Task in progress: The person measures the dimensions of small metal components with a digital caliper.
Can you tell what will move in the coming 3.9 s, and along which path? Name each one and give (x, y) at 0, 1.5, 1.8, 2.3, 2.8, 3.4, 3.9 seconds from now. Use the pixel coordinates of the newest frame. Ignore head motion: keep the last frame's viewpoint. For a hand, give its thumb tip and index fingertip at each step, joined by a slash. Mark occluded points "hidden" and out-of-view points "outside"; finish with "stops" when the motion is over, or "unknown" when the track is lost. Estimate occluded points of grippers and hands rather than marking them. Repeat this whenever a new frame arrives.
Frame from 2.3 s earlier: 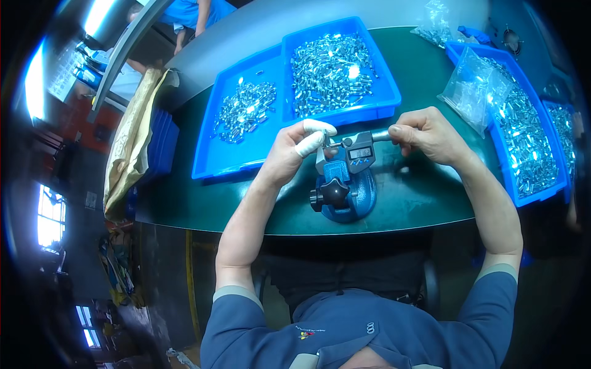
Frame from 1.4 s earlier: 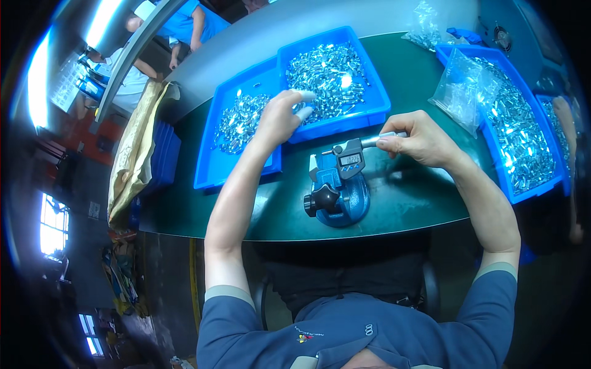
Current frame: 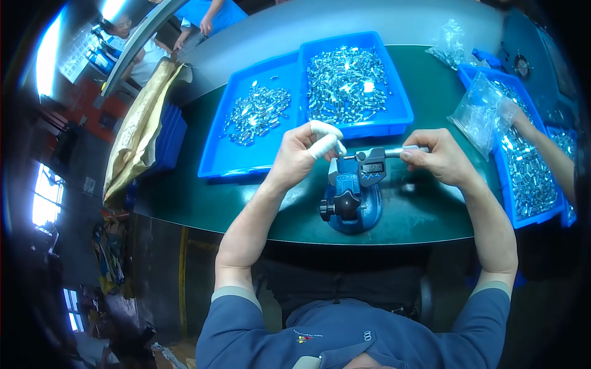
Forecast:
small silver metal pin: (338, 146) (360, 159) (352, 157) (357, 161) (348, 157) stops
left hand: (335, 138)/(339, 137) (357, 168)/(360, 151) (351, 163)/(354, 147) (355, 167)/(356, 150) (344, 158)/(350, 149) (341, 158)/(346, 148) (340, 154)/(348, 146)
right hand: (403, 155)/(406, 160) (416, 161)/(415, 164) (414, 152)/(412, 157) (418, 163)/(422, 162) (412, 163)/(410, 159) (410, 153)/(411, 165) (409, 156)/(410, 167)

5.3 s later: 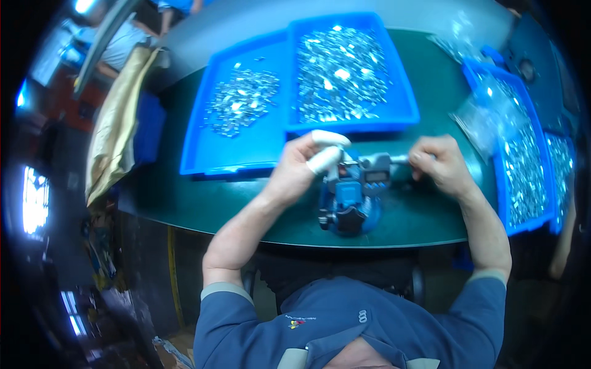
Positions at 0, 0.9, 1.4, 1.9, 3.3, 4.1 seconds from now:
small silver metal pin: (344, 154) (357, 159) (350, 154) (345, 155) hidden hidden
left hand: (339, 152)/(347, 144) (356, 157)/(360, 149) (347, 153)/(350, 146) (345, 155)/(348, 145) (316, 102)/(316, 100) (337, 149)/(345, 140)
right hand: (411, 156)/(412, 165) (421, 167)/(420, 167) (417, 158)/(417, 168) (414, 163)/(412, 166) stops

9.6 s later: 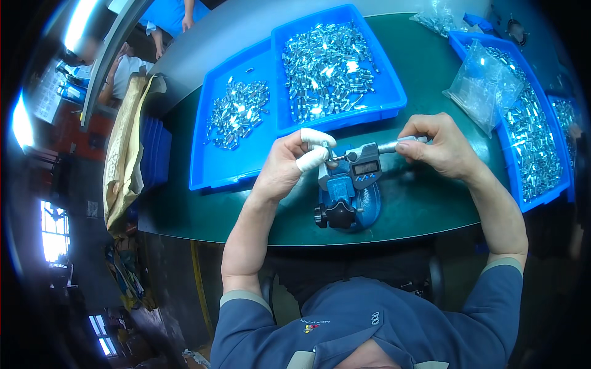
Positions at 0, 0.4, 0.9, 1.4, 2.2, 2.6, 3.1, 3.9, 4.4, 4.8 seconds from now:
left hand: (326, 150)/(331, 143) (326, 150)/(332, 143) (325, 145)/(333, 139) (326, 149)/(333, 141) (328, 149)/(332, 141) (327, 147)/(333, 141) (326, 149)/(333, 141) (328, 150)/(332, 142) (326, 147)/(333, 142) (316, 140)/(322, 134)

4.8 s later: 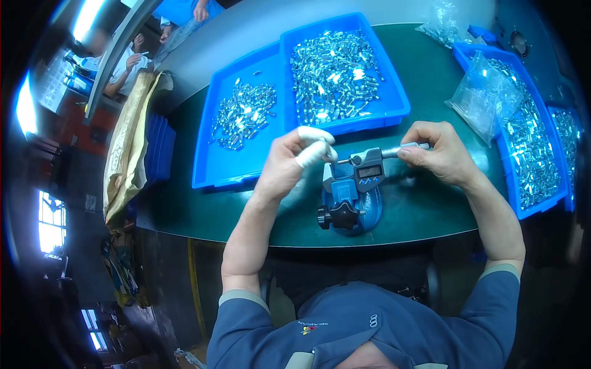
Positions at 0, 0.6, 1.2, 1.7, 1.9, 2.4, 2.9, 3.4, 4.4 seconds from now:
small silver metal pin: hidden hidden hidden (322, 139) (329, 149) (332, 152) stops
left hand: (321, 144)/(327, 138) (309, 101)/(306, 86) (332, 100)/(330, 92) (318, 141)/(322, 131) (323, 148)/(330, 134) (330, 153)/(338, 137) stops

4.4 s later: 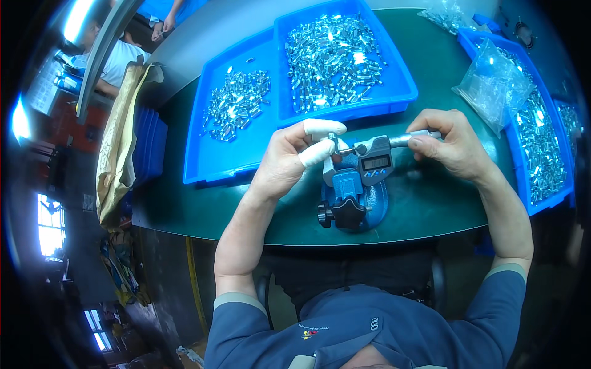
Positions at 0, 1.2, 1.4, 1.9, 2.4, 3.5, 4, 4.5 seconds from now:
small silver metal pin: (334, 143) (334, 141) (343, 144) stops
left hand: (334, 143)/(341, 129) (333, 136)/(342, 125) (340, 138)/(349, 129) (344, 138)/(355, 129) (346, 137)/(356, 130) (340, 137)/(351, 133) stops

